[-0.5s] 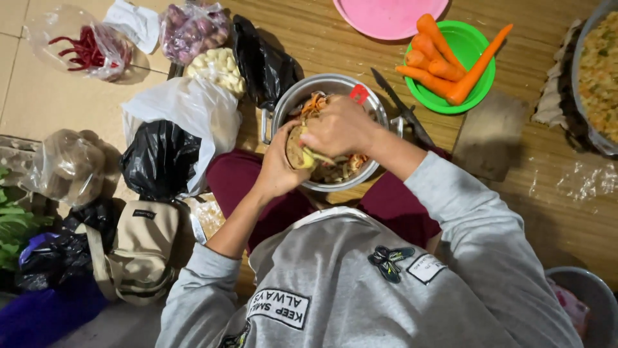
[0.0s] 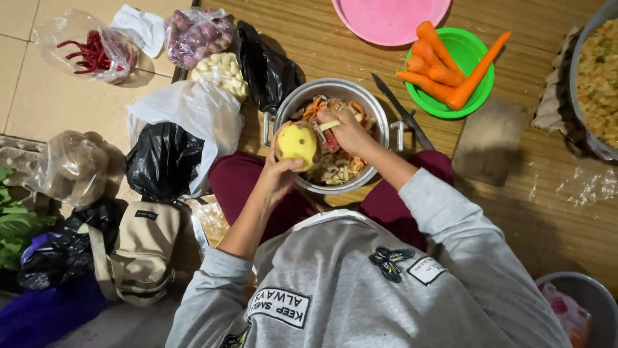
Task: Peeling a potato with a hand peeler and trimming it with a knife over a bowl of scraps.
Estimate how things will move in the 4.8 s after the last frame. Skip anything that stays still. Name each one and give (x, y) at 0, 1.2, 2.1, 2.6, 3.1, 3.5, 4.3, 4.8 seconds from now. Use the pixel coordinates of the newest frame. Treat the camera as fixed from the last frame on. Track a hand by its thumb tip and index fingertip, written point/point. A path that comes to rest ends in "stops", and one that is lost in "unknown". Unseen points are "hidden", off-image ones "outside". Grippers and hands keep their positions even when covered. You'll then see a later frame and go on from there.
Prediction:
potato: (296, 146) (304, 155) (303, 156) (302, 166) (288, 146) (293, 149) (302, 160) (300, 161)
red hand peeler: (333, 133) (345, 132) (354, 130) (352, 137) (353, 131) (335, 133) (343, 122) (340, 126)
left hand: (305, 164)/(290, 123) (318, 177)/(300, 132) (315, 180)/(297, 131) (308, 192)/(300, 140) (269, 133)/(287, 135) (289, 133)/(292, 136) (295, 148)/(300, 140) (295, 156)/(295, 135)
right hand: (318, 114)/(329, 134) (310, 141)/(329, 140) (322, 129)/(339, 133) (315, 135)/(334, 145) (325, 118)/(338, 127) (301, 142)/(320, 139) (319, 128)/(335, 132) (312, 137)/(332, 137)

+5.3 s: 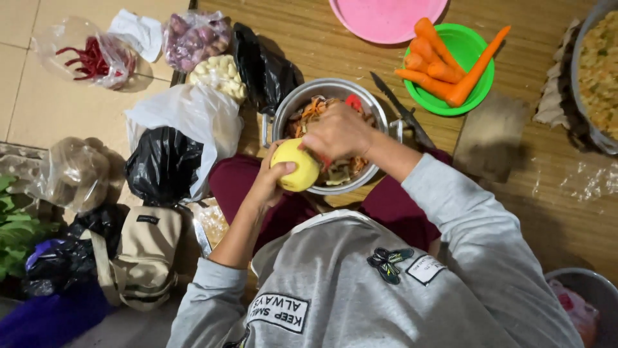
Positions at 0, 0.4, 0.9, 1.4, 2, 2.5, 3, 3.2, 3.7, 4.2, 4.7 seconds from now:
potato: (295, 164) (294, 158) (296, 148) (298, 152) (297, 164) (296, 162) (297, 159) (298, 159) (302, 158) stops
red hand peeler: (337, 130) (348, 122) (336, 130) (339, 128) (354, 114) (356, 108) (355, 114) (352, 120) (331, 132) (339, 130) (356, 118)
left hand: (293, 166)/(292, 142) (285, 157)/(289, 137) (285, 131)/(296, 137) (283, 137)/(299, 140) (280, 144)/(302, 147) (274, 141)/(299, 143) (297, 166)/(293, 129) (311, 179)/(295, 130) (316, 181)/(305, 137) stops
right hand: (306, 142)/(325, 143) (317, 120)/(334, 126) (304, 143)/(324, 139) (312, 132)/(325, 136) (322, 115)/(339, 118) (324, 113)/(340, 117) (323, 110)/(340, 121) (317, 122)/(337, 124) (298, 154)/(316, 143) (304, 154)/(323, 144) (319, 132)/(338, 128)

